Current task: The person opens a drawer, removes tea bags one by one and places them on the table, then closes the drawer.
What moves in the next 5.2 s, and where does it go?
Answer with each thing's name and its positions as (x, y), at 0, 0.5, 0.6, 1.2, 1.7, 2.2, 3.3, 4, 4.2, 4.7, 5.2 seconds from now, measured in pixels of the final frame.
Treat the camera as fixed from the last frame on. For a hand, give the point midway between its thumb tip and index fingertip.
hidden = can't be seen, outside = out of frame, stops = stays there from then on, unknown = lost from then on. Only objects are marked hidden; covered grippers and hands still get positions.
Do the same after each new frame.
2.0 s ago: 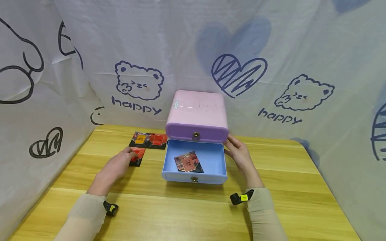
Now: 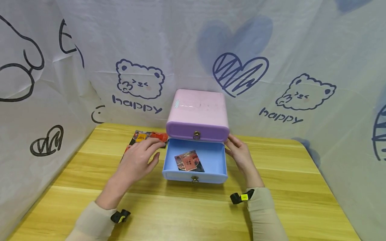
pink and black tea bag: (189, 161) (189, 161) (189, 161) (189, 161) (189, 161) (194, 162) (192, 161) (192, 156) (191, 155) (190, 154) (186, 152)
left hand: (163, 148) (175, 151) (177, 151) (191, 157) (195, 161) (194, 162) (190, 162) (191, 160) (191, 158) (189, 154) (188, 154)

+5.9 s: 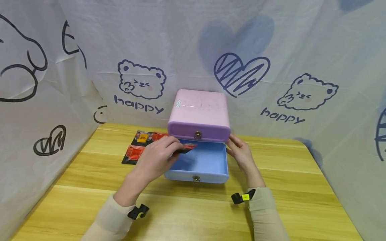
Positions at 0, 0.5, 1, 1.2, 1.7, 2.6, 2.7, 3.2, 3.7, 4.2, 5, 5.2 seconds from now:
pink and black tea bag: (183, 149) (173, 145) (161, 144) (158, 144) (156, 144) (156, 151) (156, 152) (157, 154) stops
left hand: (181, 150) (169, 148) (158, 147) (155, 147) (152, 148) (156, 152) (156, 153) (158, 154) (157, 157) (156, 159) (155, 159) (157, 155)

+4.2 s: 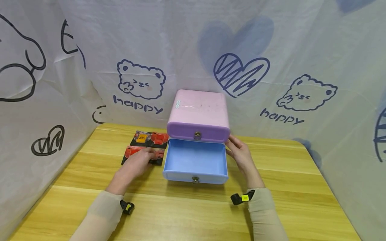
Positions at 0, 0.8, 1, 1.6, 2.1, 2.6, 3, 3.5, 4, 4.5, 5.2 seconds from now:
left hand: (155, 160) (154, 160) (156, 155) (158, 147) (170, 155) (185, 169) (193, 177) (197, 183) stops

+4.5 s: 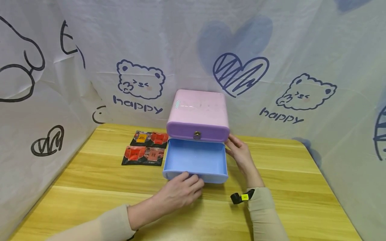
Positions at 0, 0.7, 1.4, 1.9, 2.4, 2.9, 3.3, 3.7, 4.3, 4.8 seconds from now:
light blue drawer: (195, 161) (196, 161) (195, 161) (195, 158) (195, 155) (195, 151) (195, 148) (196, 146) stops
left hand: (195, 186) (195, 184) (194, 184) (193, 178) (193, 170) (194, 163) (195, 157) (197, 154) (197, 151) (197, 151)

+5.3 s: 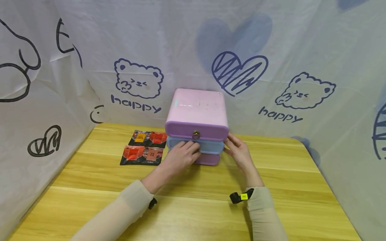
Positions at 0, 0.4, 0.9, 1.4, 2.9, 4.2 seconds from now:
left hand: (195, 152) (195, 153) (196, 160) (196, 164) (193, 163) (192, 167)

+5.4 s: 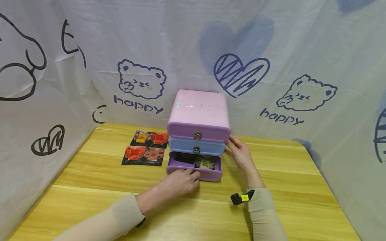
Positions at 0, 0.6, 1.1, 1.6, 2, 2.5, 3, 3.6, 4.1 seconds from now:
purple drawer: (195, 167) (195, 167) (195, 167) (195, 171) (194, 175) stops
left hand: (192, 178) (193, 178) (193, 179) (193, 186) (192, 193) (192, 200) (195, 201) (198, 186) (191, 163)

